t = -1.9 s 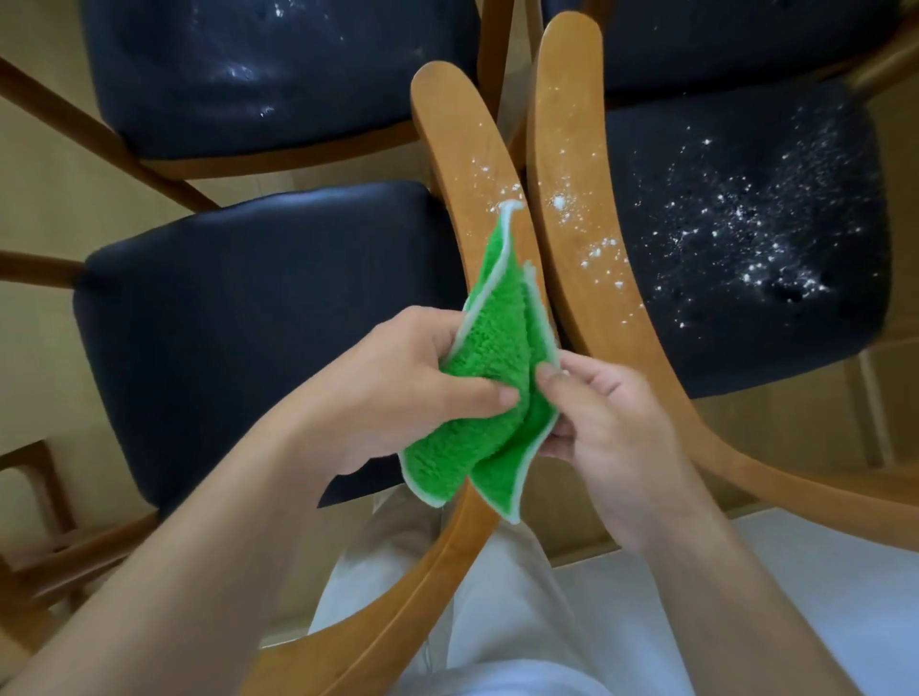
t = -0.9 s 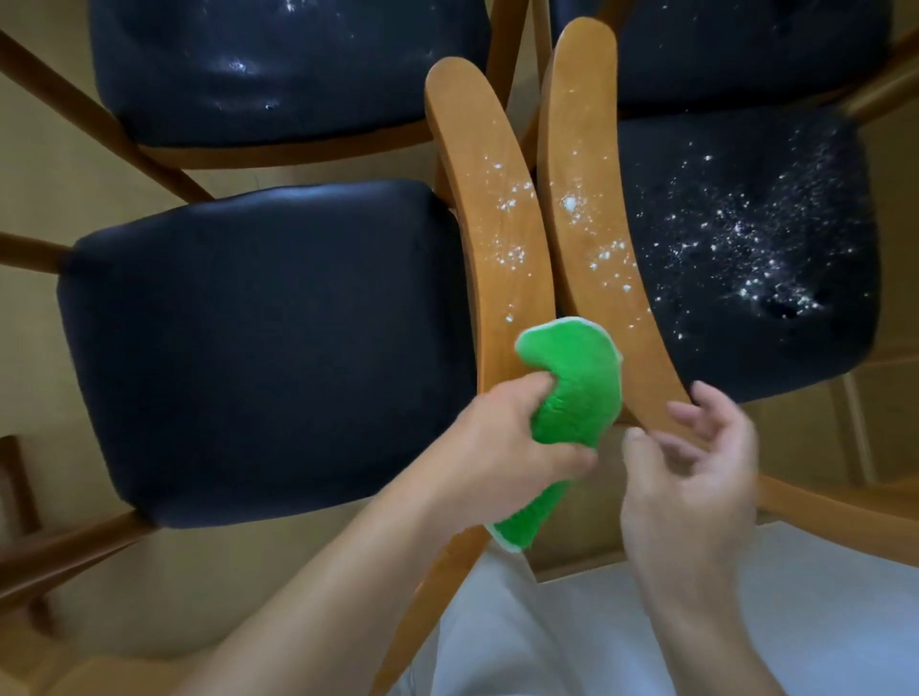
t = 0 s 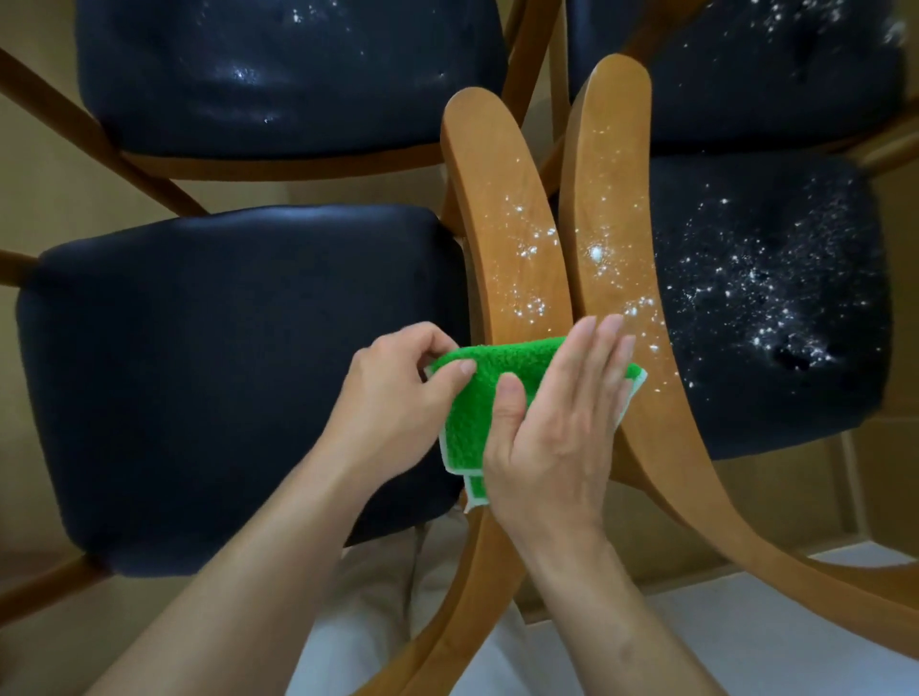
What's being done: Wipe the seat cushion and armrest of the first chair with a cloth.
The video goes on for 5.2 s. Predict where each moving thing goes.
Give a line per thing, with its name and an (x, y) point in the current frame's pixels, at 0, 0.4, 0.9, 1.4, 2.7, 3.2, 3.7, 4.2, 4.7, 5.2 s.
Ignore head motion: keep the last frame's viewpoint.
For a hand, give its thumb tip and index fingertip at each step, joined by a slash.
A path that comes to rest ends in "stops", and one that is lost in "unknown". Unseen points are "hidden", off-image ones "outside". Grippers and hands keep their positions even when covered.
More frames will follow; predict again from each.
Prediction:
green cloth with white trim: (514, 395) (517, 311) (514, 266) (507, 168) (432, 81) (534, 217) (630, 344) (600, 69) (622, 259) (616, 93)
left hand: (472, 357)/(466, 373) (440, 320)/(457, 324) (465, 291)/(461, 268) (489, 186)/(492, 178) (420, 35)/(474, 59) unknown
right hand: (506, 370)/(592, 315) (477, 297)/(566, 240) (486, 313)/(536, 238) (474, 245)/(509, 154) (448, 70)/(459, 111) unknown

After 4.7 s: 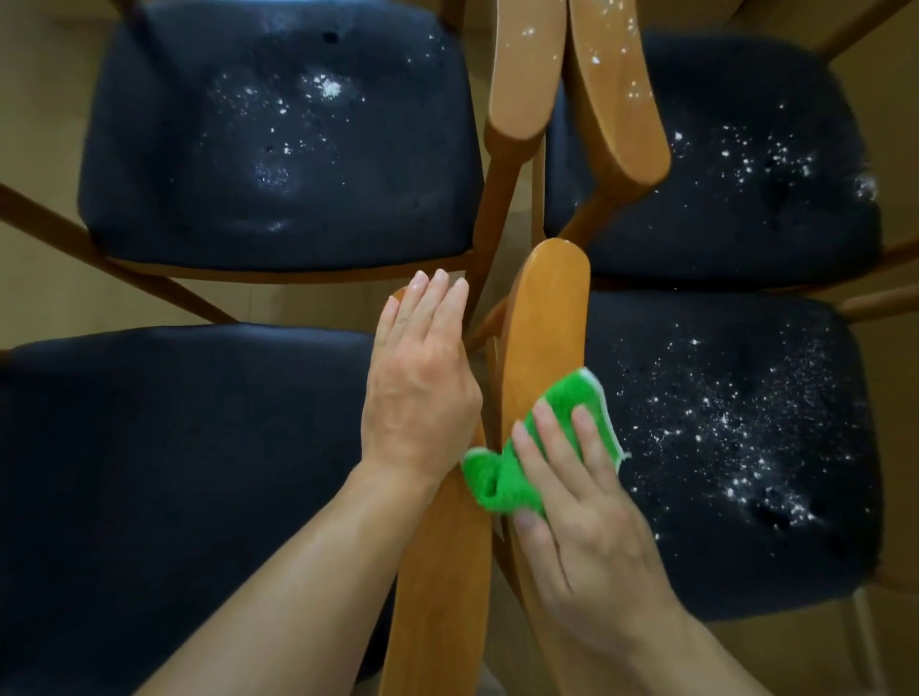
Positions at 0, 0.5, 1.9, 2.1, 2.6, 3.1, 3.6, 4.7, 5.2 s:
green cloth with white trim: (549, 448) (550, 280) (569, 625) (547, 451) (567, 599) (563, 581) outside outside outside
left hand: (443, 337)/(452, 281) (446, 331)/(451, 279) (449, 395)/(378, 337) (441, 395)/(381, 336) (440, 392)/(382, 331) (596, 432)/(573, 350) (603, 439)/(578, 356) (587, 433)/(568, 354) (527, 405)/(511, 340)
right hand: (513, 498)/(518, 419) (503, 329)/(503, 270) (555, 694)/(555, 596) (518, 498)/(530, 420) (544, 674)/(545, 580) (554, 618)/(590, 539) outside outside outside

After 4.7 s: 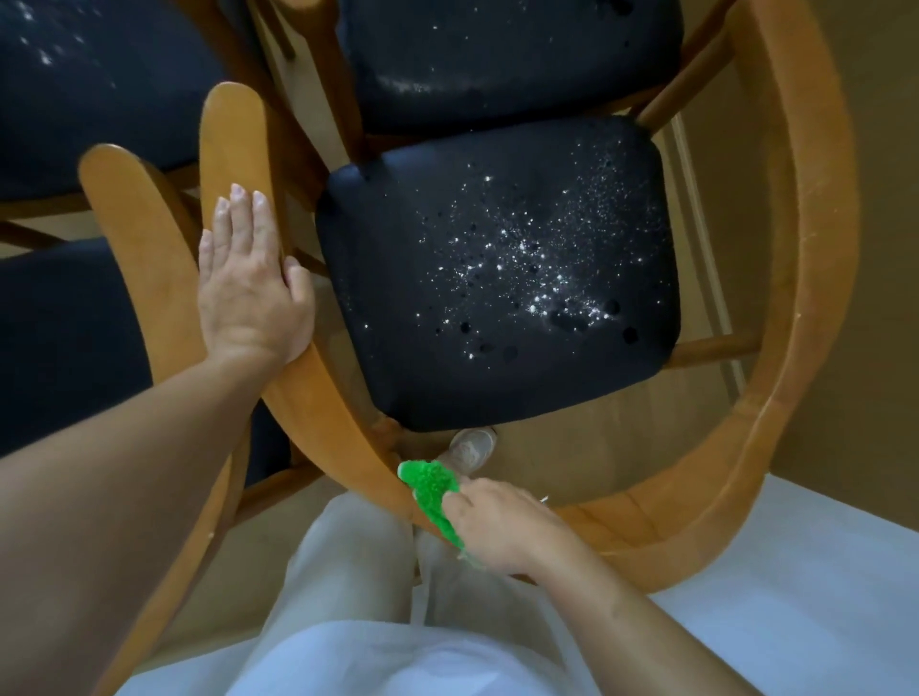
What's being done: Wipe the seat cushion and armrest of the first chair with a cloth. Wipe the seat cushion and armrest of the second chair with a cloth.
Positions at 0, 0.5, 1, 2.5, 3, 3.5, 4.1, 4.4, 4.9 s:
green cloth with white trim: (442, 497) (678, 463) (718, 426) hidden hidden hidden (497, 163) (408, 287) (386, 191)
left hand: (289, 254)/(250, 188) (291, 255)/(243, 195) (489, 344)/(447, 289) unknown
right hand: (454, 507)/(459, 507) (655, 476)/(661, 470) (711, 443)/(688, 425) unknown

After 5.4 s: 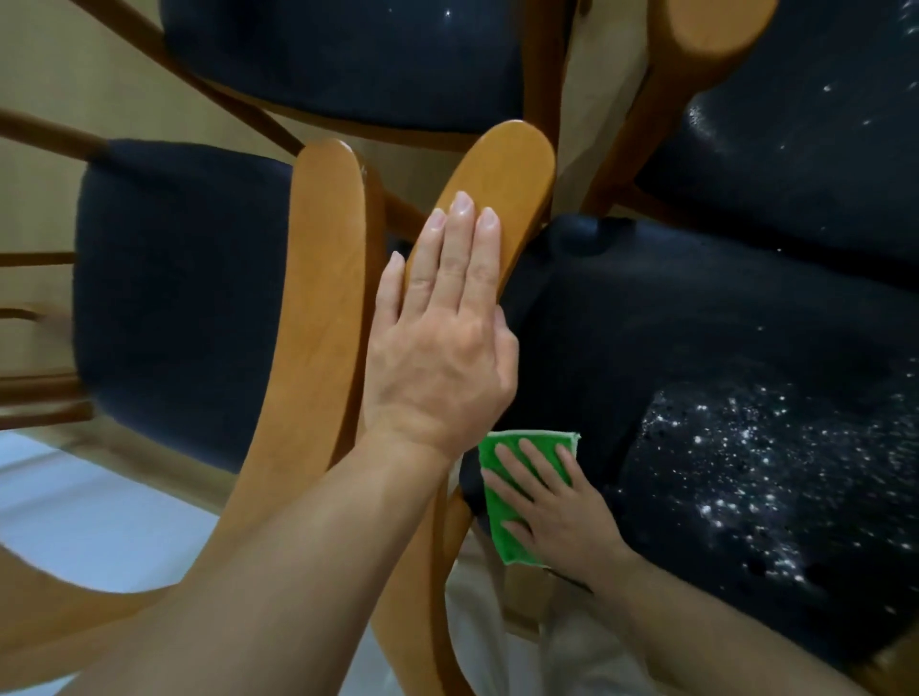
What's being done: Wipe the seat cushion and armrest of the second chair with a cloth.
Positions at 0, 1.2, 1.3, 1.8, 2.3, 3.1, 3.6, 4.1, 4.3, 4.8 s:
green cloth with white trim: (528, 488) (576, 261) (556, 300) (636, 391) (602, 496) (735, 399) (716, 398) (596, 273) (710, 295) (579, 263)
left hand: (497, 303)/(473, 207) (498, 307)/(475, 207) (500, 307)/(477, 206) (497, 303)/(474, 206) (494, 307)/(479, 214) (478, 291)/(452, 207) (498, 312)/(480, 215) stops
right hand: (515, 525)/(498, 468) (533, 267)/(574, 232) (504, 321)/(532, 273) (609, 402)/(622, 349) (551, 502)/(598, 455) (673, 376)/(751, 363) (649, 376)/(727, 350) (536, 277)/(565, 228) (664, 280)/(706, 233) (516, 275)/(549, 229)

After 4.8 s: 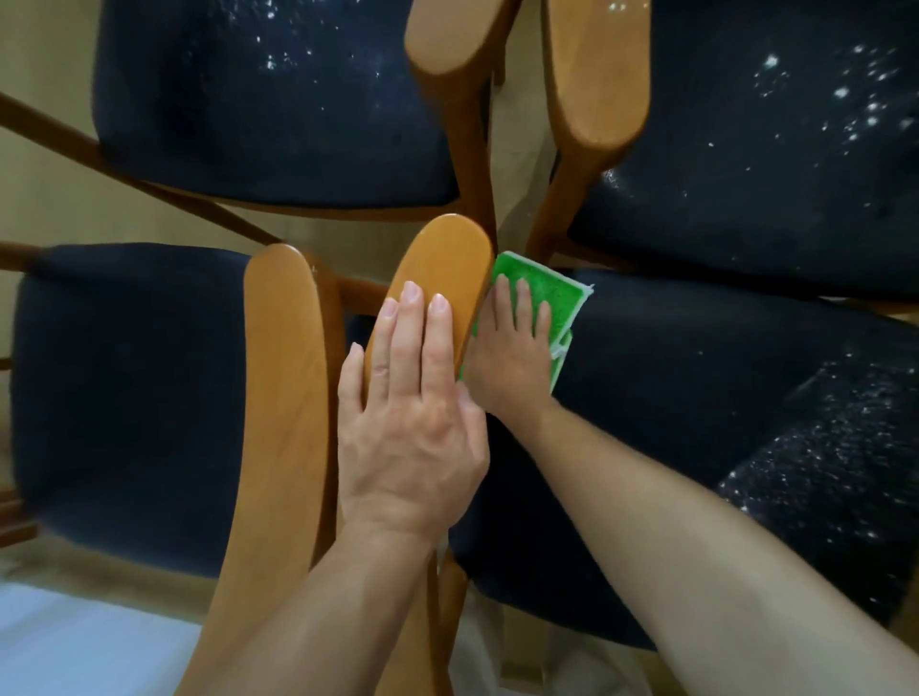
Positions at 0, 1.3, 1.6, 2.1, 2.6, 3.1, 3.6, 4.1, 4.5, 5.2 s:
green cloth with white trim: (528, 313) (856, 401) (756, 476) (800, 441) (738, 516) (792, 344) (712, 513) (818, 369) (857, 453) (845, 444)
left hand: (457, 383)/(424, 297) (680, 394)/(595, 327) (712, 406)/(598, 334) (706, 408)/(598, 333) (705, 408)/(601, 336) stops
right hand: (472, 332)/(496, 285) (809, 381)/(879, 353) (698, 476)/(757, 445) (737, 442)/(791, 399) (685, 519)/(733, 481) (742, 339)/(771, 292) (665, 532)/(682, 475) (849, 331)/(794, 345) (907, 409)/(873, 407) (868, 436)/(868, 446)

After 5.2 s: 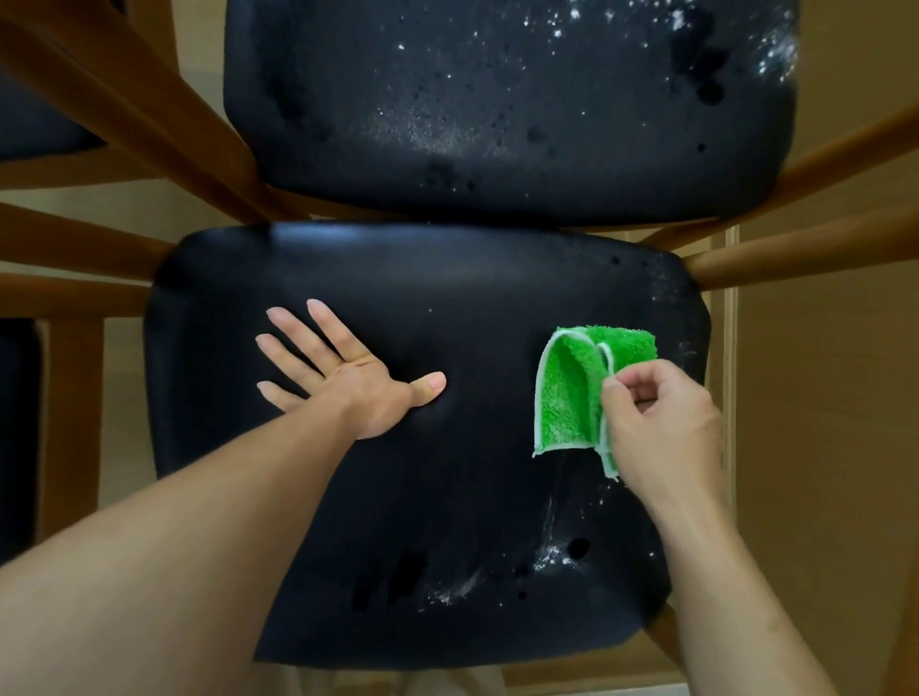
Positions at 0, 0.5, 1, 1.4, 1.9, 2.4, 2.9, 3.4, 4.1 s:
green cloth with white trim: (592, 390) (573, 365) (603, 268) (639, 288) (427, 253) (383, 269) (648, 412) (624, 264) (654, 300)
left hand: (454, 370)/(301, 301) (457, 372)/(301, 300) (456, 376)/(305, 301) (456, 373)/(304, 302) (453, 376)/(303, 303) (438, 351)/(311, 295) (459, 368)/(303, 300) (461, 372)/(313, 301) (456, 367)/(300, 301)
right hand: (613, 377)/(610, 389) (559, 357)/(601, 317) (563, 237)/(618, 205) (614, 287)/(650, 254) (431, 270)/(425, 238) (374, 294)/(370, 244) (643, 419)/(680, 400) (615, 257)/(626, 228) (650, 317)/(671, 274)

